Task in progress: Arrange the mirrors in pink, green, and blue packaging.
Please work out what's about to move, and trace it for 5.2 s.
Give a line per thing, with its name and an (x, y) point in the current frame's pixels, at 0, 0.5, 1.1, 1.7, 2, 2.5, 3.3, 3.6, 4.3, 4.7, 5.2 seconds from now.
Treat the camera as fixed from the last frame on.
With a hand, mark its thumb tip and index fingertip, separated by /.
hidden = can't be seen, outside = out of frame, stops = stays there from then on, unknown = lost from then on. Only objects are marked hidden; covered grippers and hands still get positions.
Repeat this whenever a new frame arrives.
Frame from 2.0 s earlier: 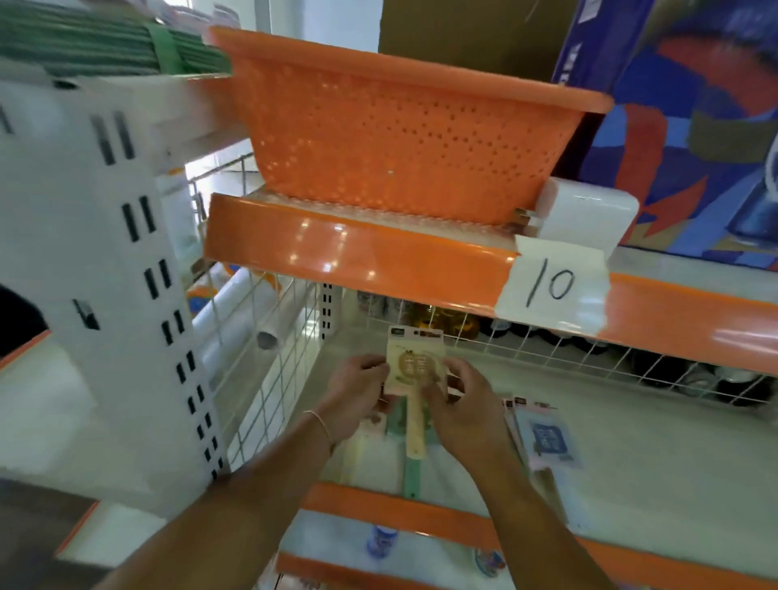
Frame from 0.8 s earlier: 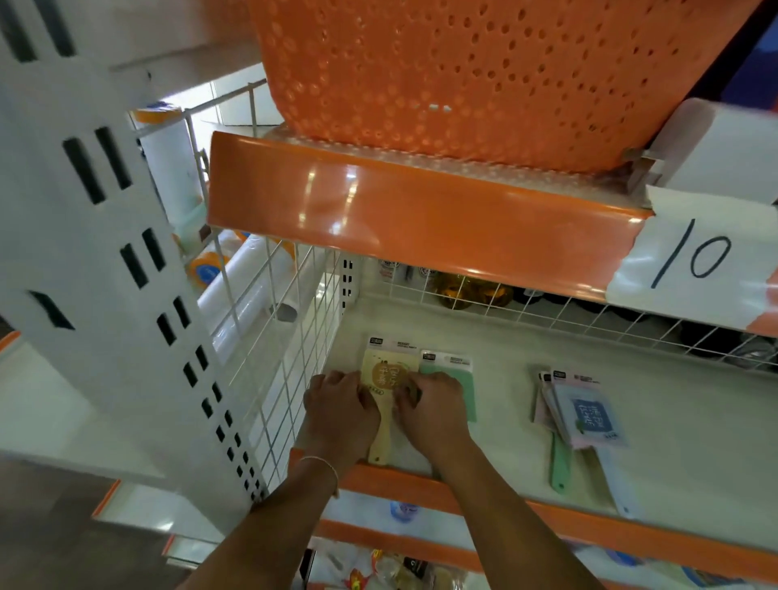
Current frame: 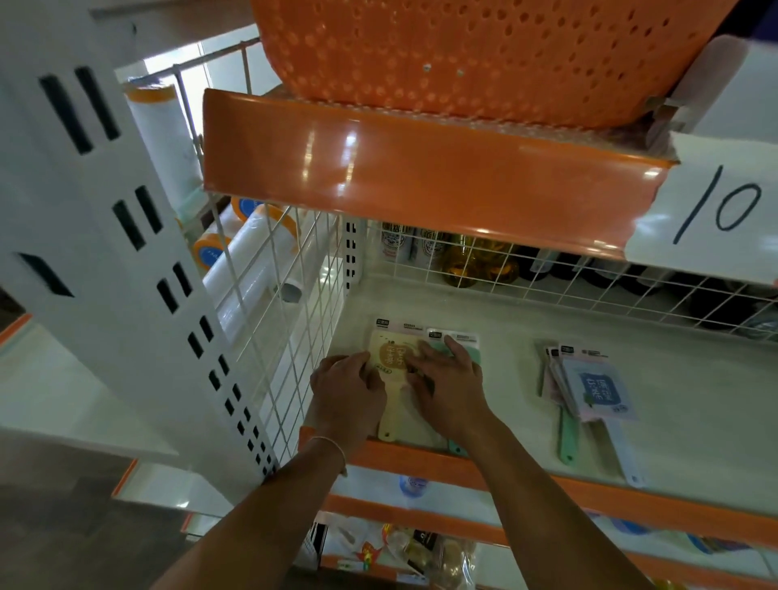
yellow hand mirror in pink-edged packaging: (394, 365) (395, 364) (394, 363) (394, 363) (396, 360) (401, 362) (400, 361) (401, 361) (413, 368) stops
green packaged hand mirror: (466, 353) (466, 353) (466, 353) (466, 353) (451, 365) (453, 370) (452, 371) (453, 371) (465, 369) stops
blue packaged hand mirror: (601, 397) (601, 397) (601, 397) (601, 397) (601, 397) (601, 397) (601, 397) (601, 397) (595, 380) (617, 390) (549, 371)
left hand: (373, 369)/(367, 354) (364, 382)/(369, 388) (381, 434)/(373, 438) (381, 439)/(376, 443) (394, 393)/(381, 360) (397, 371)/(393, 345) (396, 373)/(394, 346) (393, 371)/(389, 352) (393, 361)/(381, 356) (467, 388)/(453, 370) (491, 404)/(484, 383)
right hand: (411, 372)/(407, 349) (416, 417)/(408, 397) (411, 435)/(404, 426) (410, 442)/(405, 443) (456, 398)/(456, 375) (457, 399)/(456, 378) (466, 403)/(465, 379) (476, 395)/(471, 382) (566, 391)/(606, 370) (582, 406)/(617, 383) (533, 383)/(540, 370)

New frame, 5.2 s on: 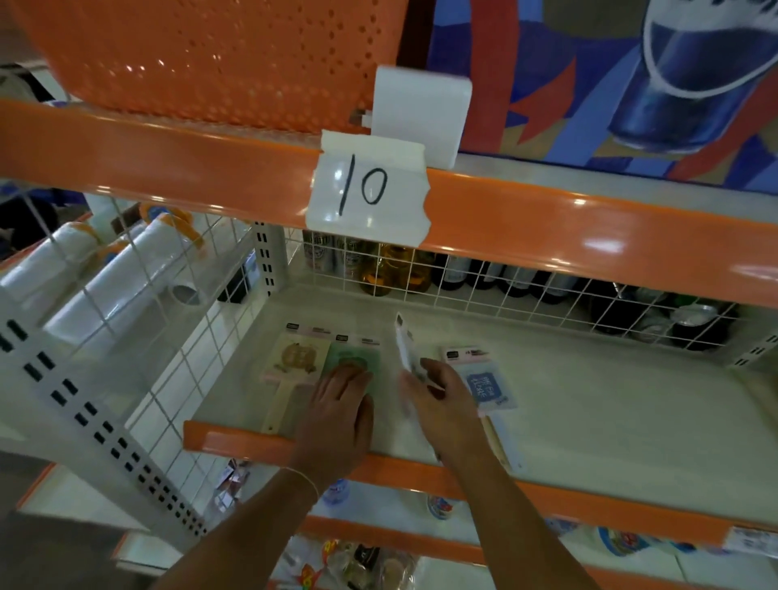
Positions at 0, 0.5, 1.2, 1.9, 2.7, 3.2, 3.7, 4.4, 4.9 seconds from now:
blue packaged hand mirror: (408, 360) (451, 367) (409, 377) (403, 379) (407, 379) (407, 379) (407, 379) hidden hidden
blue packaged hand mirror: (484, 389) (484, 389) (484, 389) (484, 389) (484, 389) (536, 390) (508, 374) (421, 373) (405, 372)
left hand: (366, 396)/(368, 378) (367, 396)/(366, 378) (361, 399)/(365, 380) (360, 403)/(367, 390) (363, 403)/(368, 394) (372, 398)/(373, 395) (419, 373)/(417, 404) (379, 359)/(382, 377) (355, 396)/(358, 391)
right hand: (399, 373)/(415, 364) (421, 379)/(450, 371) (404, 394)/(419, 367) (402, 399)/(403, 393) (434, 389)/(439, 374) (506, 412)/(540, 375) (458, 393)/(495, 357) (442, 388)/(444, 367) (436, 383)/(441, 366)

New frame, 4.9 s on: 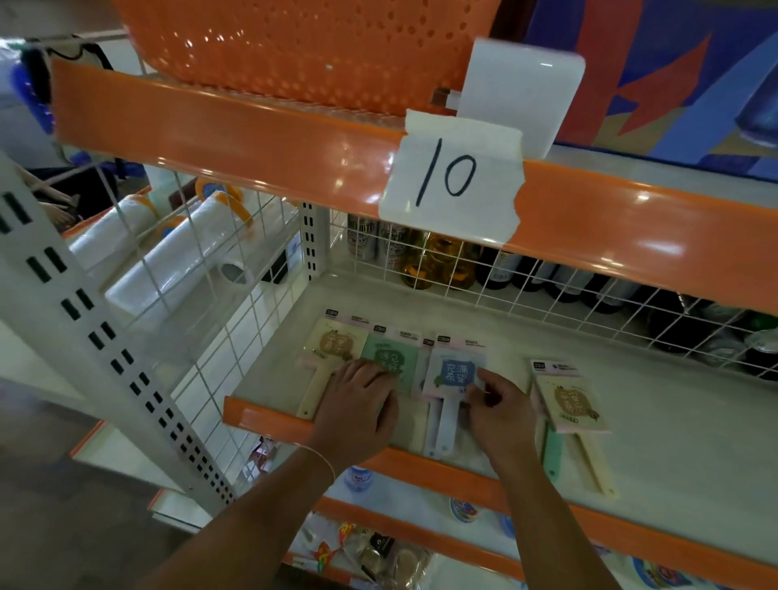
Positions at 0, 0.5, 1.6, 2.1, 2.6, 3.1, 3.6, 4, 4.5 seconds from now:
blue packaged hand mirror: (455, 377) (450, 380) (443, 378) (443, 379) (429, 374) stops
yellow hand mirror in pink-edged packaging: (575, 408) (575, 408) (575, 408) (575, 408) (557, 391) (572, 398) (460, 361) (355, 337) (330, 338)
left hand: (392, 391)/(394, 386) (392, 392)/(393, 385) (394, 395)/(392, 388) (392, 394)/(390, 387) (393, 389)/(391, 384) (458, 401)/(457, 395) (435, 355)/(443, 368) (328, 321)/(346, 329) (284, 343)/(297, 333)
right hand: (475, 386)/(481, 369) (463, 398)/(465, 384) (446, 401)/(456, 386) (452, 397)/(456, 388) (557, 392)/(566, 384) (541, 402)/(582, 391) (430, 397)/(471, 355) (370, 351)/(371, 334) (338, 336)/(351, 324)

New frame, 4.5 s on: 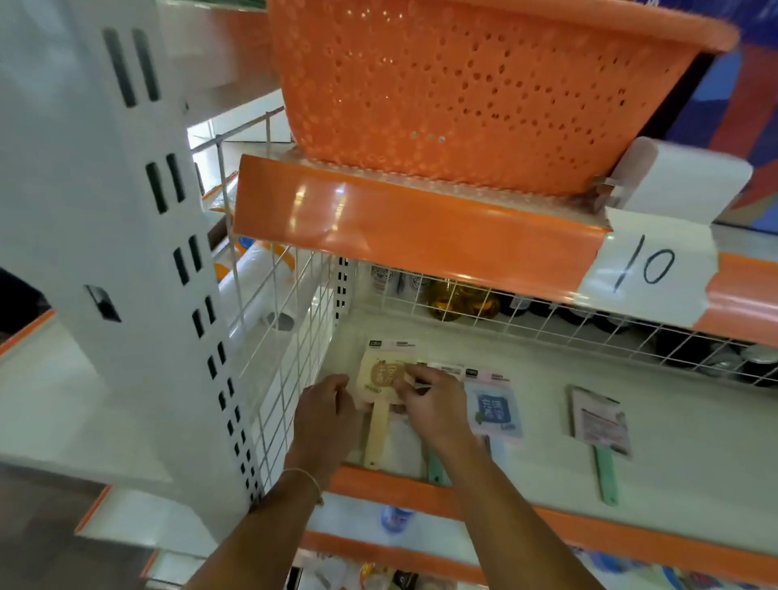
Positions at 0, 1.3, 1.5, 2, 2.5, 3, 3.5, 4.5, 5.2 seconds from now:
green packaged hand mirror: (601, 427) (601, 427) (601, 427) (601, 427) (601, 427) (601, 427) (601, 427) (601, 427) (594, 409)
left hand: (340, 391)/(349, 379) (353, 401)/(355, 386) (354, 401)/(356, 388) (356, 404)/(356, 390) (350, 401)/(357, 405) (354, 401)/(362, 402) (357, 399)/(363, 398) (357, 400)/(358, 392) (506, 400)/(505, 372)
right hand: (395, 380)/(402, 365) (392, 406)/(391, 390) (393, 407)/(392, 391) (393, 407)/(392, 388) (396, 435)/(392, 415) (400, 413)/(408, 399) (404, 401)/(418, 374) (405, 406)/(418, 382) (584, 409)/(596, 398)

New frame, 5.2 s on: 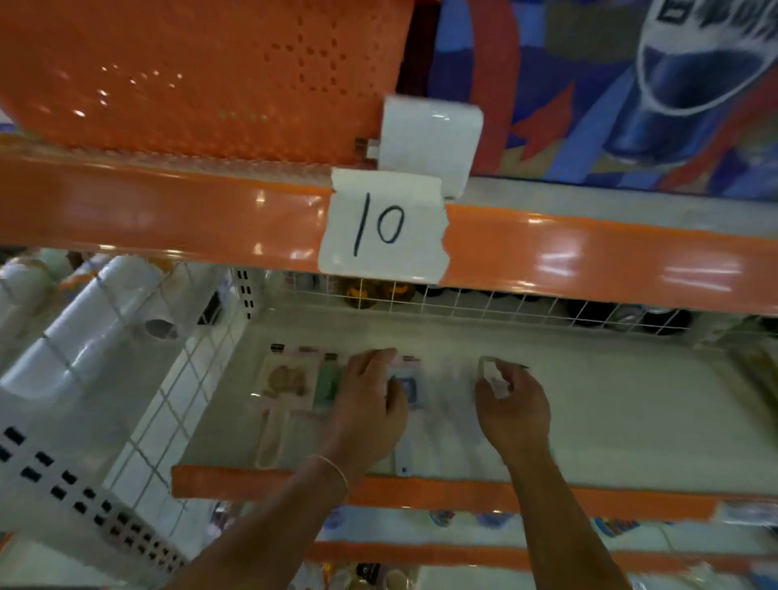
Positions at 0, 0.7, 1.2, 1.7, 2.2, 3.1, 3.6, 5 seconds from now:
green packaged hand mirror: (498, 377) (525, 388) (531, 392) (514, 371) (421, 361) (345, 383) (343, 384) (349, 389)
left hand: (396, 379)/(397, 352) (496, 395)/(483, 375) (510, 392)/(520, 398) (495, 375)/(500, 368) (383, 353)/(397, 362) (251, 385)/(256, 378) (256, 387)/(257, 381) (264, 392)/(261, 382)
right hand: (479, 378)/(494, 366) (540, 406)/(538, 383) (535, 393)/(530, 391) (528, 371)/(508, 375) (442, 363)/(428, 361) (365, 373)/(373, 363) (362, 375)/(364, 371) (393, 381)/(405, 364)

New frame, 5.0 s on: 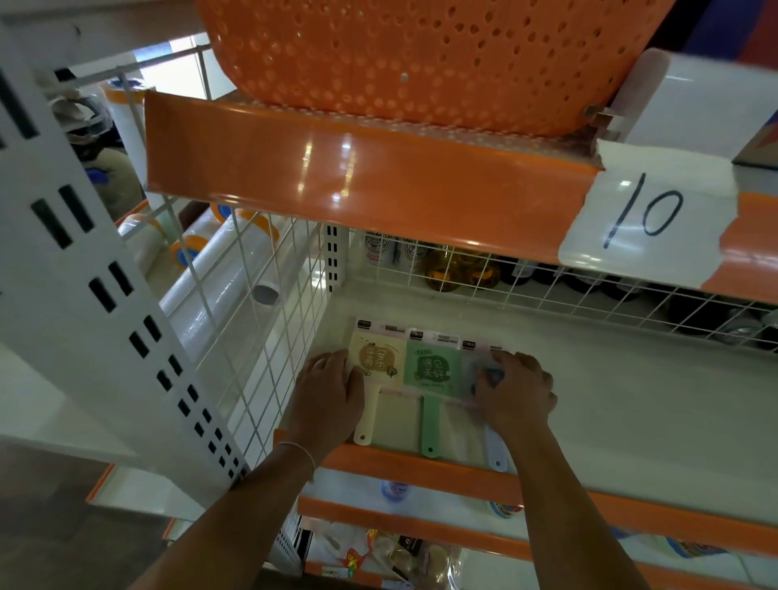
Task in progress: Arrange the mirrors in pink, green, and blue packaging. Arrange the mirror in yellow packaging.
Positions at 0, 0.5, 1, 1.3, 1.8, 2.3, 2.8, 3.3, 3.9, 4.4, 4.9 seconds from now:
left hand: (356, 368)/(349, 357) (357, 368)/(346, 353) (354, 365)/(343, 348) (349, 366)/(337, 350) (471, 364)/(457, 344) outside/(749, 486) outside outside outside outside outside
right hand: (482, 372)/(493, 354) (429, 362)/(425, 360) (449, 353)/(449, 337) (483, 385)/(471, 370) (536, 401)/(529, 380) outside outside outside outside outside outside

